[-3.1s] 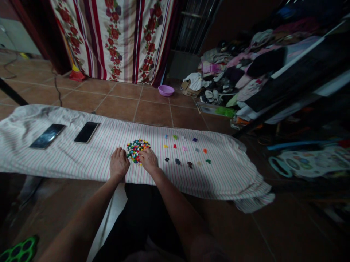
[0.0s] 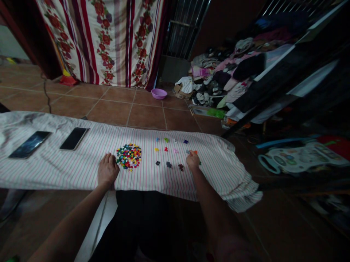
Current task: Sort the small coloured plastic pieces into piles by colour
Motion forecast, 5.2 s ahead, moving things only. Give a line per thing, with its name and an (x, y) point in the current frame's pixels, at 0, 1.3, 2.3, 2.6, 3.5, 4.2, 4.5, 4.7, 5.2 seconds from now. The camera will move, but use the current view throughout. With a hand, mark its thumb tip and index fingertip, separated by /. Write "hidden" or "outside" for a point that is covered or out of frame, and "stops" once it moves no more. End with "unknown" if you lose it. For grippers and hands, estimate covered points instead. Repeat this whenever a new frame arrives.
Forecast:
small grey plastic piece: hidden hidden (137, 149) (138, 149) (148, 148) (183, 152) (188, 154) (188, 153) (187, 151)
right hand: (189, 155)/(187, 150) (179, 150)/(175, 147) (138, 151)/(136, 149) (139, 151)/(136, 150) (149, 151)/(146, 148) (183, 154)/(182, 152) (190, 156)/(187, 154) (189, 156)/(188, 153) (187, 153)/(184, 150)

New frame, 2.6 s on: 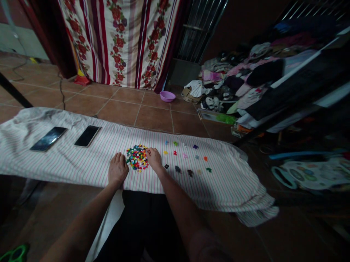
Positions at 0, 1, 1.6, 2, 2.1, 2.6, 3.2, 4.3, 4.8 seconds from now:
small grey plastic piece: (147, 151) (157, 151) (192, 158) (197, 159) (197, 158) (196, 156) (195, 156) hidden hidden
right hand: (148, 153)/(145, 152) (158, 154)/(155, 150) (193, 159)/(191, 157) (199, 162)/(197, 160) (199, 162)/(197, 158) (196, 159)/(193, 156) (196, 160)/(193, 155) (195, 156)/(191, 155) (164, 152)/(159, 150)

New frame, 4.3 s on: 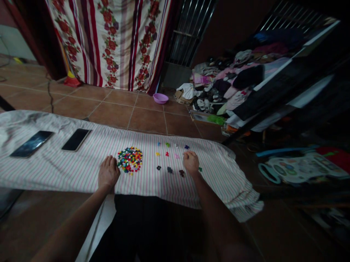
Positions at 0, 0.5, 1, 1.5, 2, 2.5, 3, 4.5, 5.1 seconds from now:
small pink plastic piece: hidden hidden hidden (137, 162) (140, 162) (139, 163) (141, 161) (179, 157) (178, 158)
right hand: (186, 156)/(183, 155) (157, 153)/(152, 151) (140, 160)/(137, 160) (140, 162)/(138, 162) (141, 163)/(138, 163) (139, 164)/(138, 163) (143, 162)/(140, 160) (180, 161)/(176, 159) (180, 161)/(176, 158)

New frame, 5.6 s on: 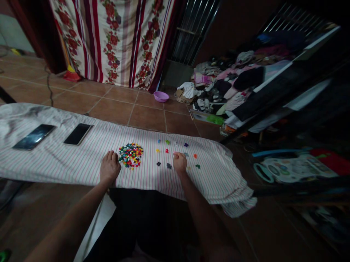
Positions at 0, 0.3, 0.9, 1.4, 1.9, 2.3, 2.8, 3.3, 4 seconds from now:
small pink plastic piece: hidden hidden hidden hidden hidden (132, 165) (135, 165) (140, 162) (162, 155)
right hand: (177, 157)/(173, 155) (160, 156)/(156, 154) (136, 166)/(134, 163) (136, 166)/(133, 161) (134, 166)/(133, 162) (133, 167)/(132, 163) (137, 166)/(135, 163) (141, 164)/(140, 162) (162, 156)/(161, 154)

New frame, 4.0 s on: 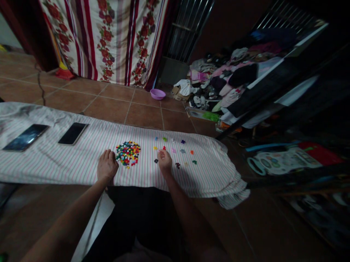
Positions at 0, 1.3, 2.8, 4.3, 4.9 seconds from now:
small pink plastic piece: (159, 152) (175, 152) hidden hidden hidden
right hand: (159, 153)/(159, 152) (176, 154)/(175, 152) (141, 161)/(137, 161) (140, 161)/(137, 158) (142, 159)/(139, 157)

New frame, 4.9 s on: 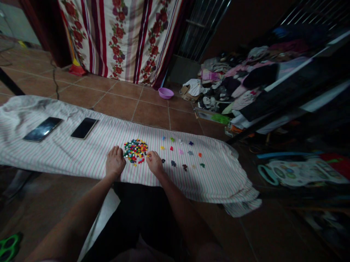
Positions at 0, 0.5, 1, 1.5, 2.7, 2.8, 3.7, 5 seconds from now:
small yellow plastic piece: (147, 155) (163, 148) (163, 149) hidden hidden hidden hidden hidden
small red plastic piece: hidden hidden hidden hidden (145, 157) (146, 156) (172, 150) hidden
right hand: (149, 157)/(146, 156) (164, 150)/(163, 150) (164, 150)/(162, 151) (155, 152)/(151, 152) (146, 161)/(143, 160) (147, 160)/(144, 158) (174, 152)/(172, 151) (154, 155)/(151, 154)

